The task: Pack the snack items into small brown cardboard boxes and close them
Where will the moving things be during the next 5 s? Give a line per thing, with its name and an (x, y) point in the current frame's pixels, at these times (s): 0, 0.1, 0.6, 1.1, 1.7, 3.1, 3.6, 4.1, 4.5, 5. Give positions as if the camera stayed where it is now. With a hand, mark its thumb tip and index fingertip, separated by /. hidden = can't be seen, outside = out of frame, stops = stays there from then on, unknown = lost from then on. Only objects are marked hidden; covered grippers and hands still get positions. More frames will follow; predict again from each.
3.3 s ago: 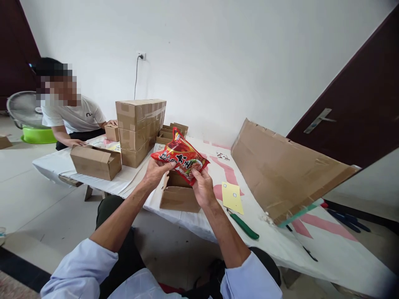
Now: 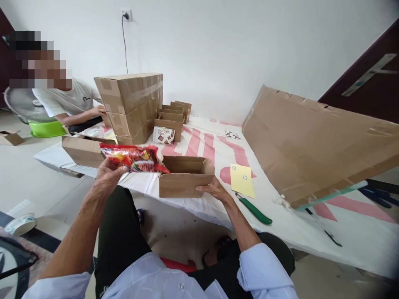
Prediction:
red snack bag: (135, 158) (139, 172) (154, 169) (156, 149) (159, 146) (160, 139) stops
small brown cardboard box: (186, 179) (183, 178) (167, 150) (165, 136) (167, 128) stops
small brown cardboard box: (86, 150) (86, 150) (86, 150) (86, 150) (86, 150) (86, 150) (86, 150) (86, 150) (92, 153) (94, 152)
left hand: (130, 167)/(126, 156) (132, 178)/(128, 168) (147, 174)/(143, 167) (151, 154)/(145, 149) (164, 153)/(159, 149) (186, 157)/(187, 155) unknown
right hand: (196, 187)/(197, 166) (193, 186)/(192, 166) (172, 164)/(181, 147) (171, 151)/(180, 138) (195, 179)/(192, 174) (196, 176)/(194, 178) (205, 148)/(205, 152) unknown

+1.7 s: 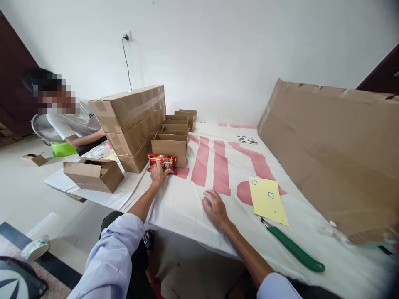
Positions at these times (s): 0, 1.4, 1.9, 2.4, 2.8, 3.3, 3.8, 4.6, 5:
small brown cardboard box: (94, 175) (94, 175) (94, 175) (94, 175) (91, 177) (93, 176) (125, 185) (170, 204) (176, 216)
left hand: (168, 169)/(163, 165) (191, 175)/(192, 172) unknown
right hand: (204, 200)/(201, 194) (206, 196)/(204, 198) (213, 162)/(214, 167) unknown

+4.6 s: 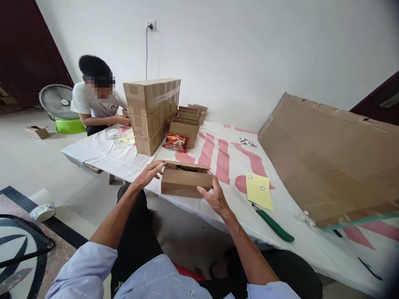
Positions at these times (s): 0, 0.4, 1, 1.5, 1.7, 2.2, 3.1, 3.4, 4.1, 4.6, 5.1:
small brown cardboard box: (186, 180) (192, 188) (193, 186) (193, 188) (192, 188) (193, 182) (195, 185) (195, 186) (190, 179) (195, 180) (195, 180)
yellow snack box: hidden (195, 188) (195, 188) (192, 183) (193, 175) (198, 178) (200, 185) stops
left hand: (164, 163)/(167, 169) (176, 191)/(178, 172) (178, 195)/(180, 170) (172, 207)/(178, 169) (177, 196)/(178, 165) (176, 188)/(178, 161) (176, 196)/(181, 168) (175, 197)/(179, 170) (173, 181)/(169, 160) (203, 199)/(198, 199) (202, 203)/(197, 206)
right hand: (198, 186)/(205, 170) (215, 197)/(214, 192) (213, 196)/(205, 184) (198, 187)/(195, 182) (203, 179)/(198, 169) (205, 181)/(200, 173) (187, 158)/(187, 162) (190, 149)/(197, 152) (224, 167)/(223, 175) (204, 190)/(203, 197) (209, 203)/(202, 200)

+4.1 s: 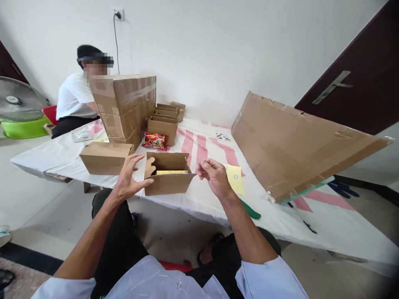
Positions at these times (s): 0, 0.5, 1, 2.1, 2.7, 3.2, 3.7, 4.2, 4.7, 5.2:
left hand: (153, 179)/(147, 158) (180, 192)/(177, 193) (179, 197)/(176, 200) (152, 173)/(147, 164) (155, 178)/(153, 174) (157, 179)/(155, 175) (160, 175)/(159, 176) (157, 179)/(156, 177) unknown
right hand: (199, 160)/(199, 167) (181, 184)/(181, 191) (185, 195)/(180, 194) (201, 200)/(199, 203) (240, 181)/(239, 184) (230, 173)/(227, 176) (206, 163)/(206, 165) (259, 184)/(255, 185) (267, 198)/(263, 199) (268, 202)/(265, 203)

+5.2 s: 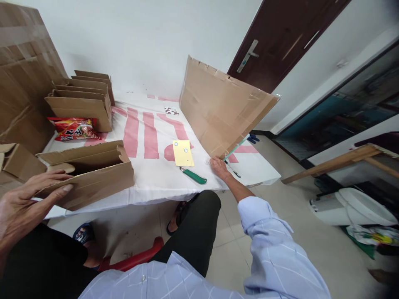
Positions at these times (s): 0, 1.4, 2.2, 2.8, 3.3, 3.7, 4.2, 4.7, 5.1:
small brown cardboard box: hidden (96, 174) (93, 170) (96, 170) (101, 176) (101, 179) (99, 176) (110, 175) (119, 176)
yellow snack box: hidden hidden hidden hidden (108, 181) (108, 181) (104, 171) (113, 168) (115, 145)
right hand: (212, 163)/(210, 164) (207, 152)/(204, 152) (111, 162)/(115, 166) (127, 166)/(133, 160) (136, 178)/(128, 182) (139, 184)/(127, 185) (121, 172)/(122, 171) (125, 174)/(122, 170) (121, 135)/(112, 125)

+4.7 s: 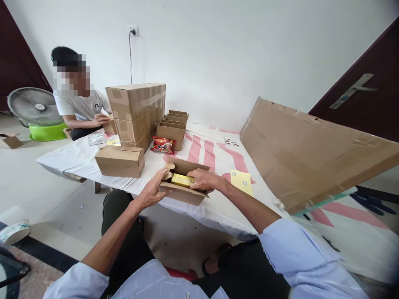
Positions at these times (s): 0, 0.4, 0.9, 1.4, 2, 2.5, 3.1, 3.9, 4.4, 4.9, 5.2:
small brown cardboard box: (184, 184) (188, 188) (190, 186) (190, 186) (190, 186) (190, 186) (190, 186) (194, 181) (184, 160) (166, 148) (170, 145)
yellow snack box: (183, 180) (196, 164) (189, 156) (182, 138) (179, 142) (181, 141) (201, 120) (172, 142) (142, 142) (166, 164) (160, 162)
left hand: (170, 189)/(170, 169) (169, 184)/(173, 179) (177, 164)/(170, 142) (177, 148)/(171, 135) (176, 151)/(171, 143) (177, 149)/(172, 141) (183, 133)/(181, 116) (169, 147)/(160, 142) (146, 155)/(141, 145) (162, 166)/(156, 161) (156, 168)/(150, 162)
right hand: (191, 187)/(189, 184) (205, 158)/(198, 150) (207, 142)/(203, 139) (196, 138)/(199, 126) (192, 144)/(190, 136) (192, 142)/(192, 133) (210, 134)/(212, 117) (207, 171)/(204, 173) (198, 150)/(203, 154) (185, 139)/(184, 141) (195, 162)/(194, 157)

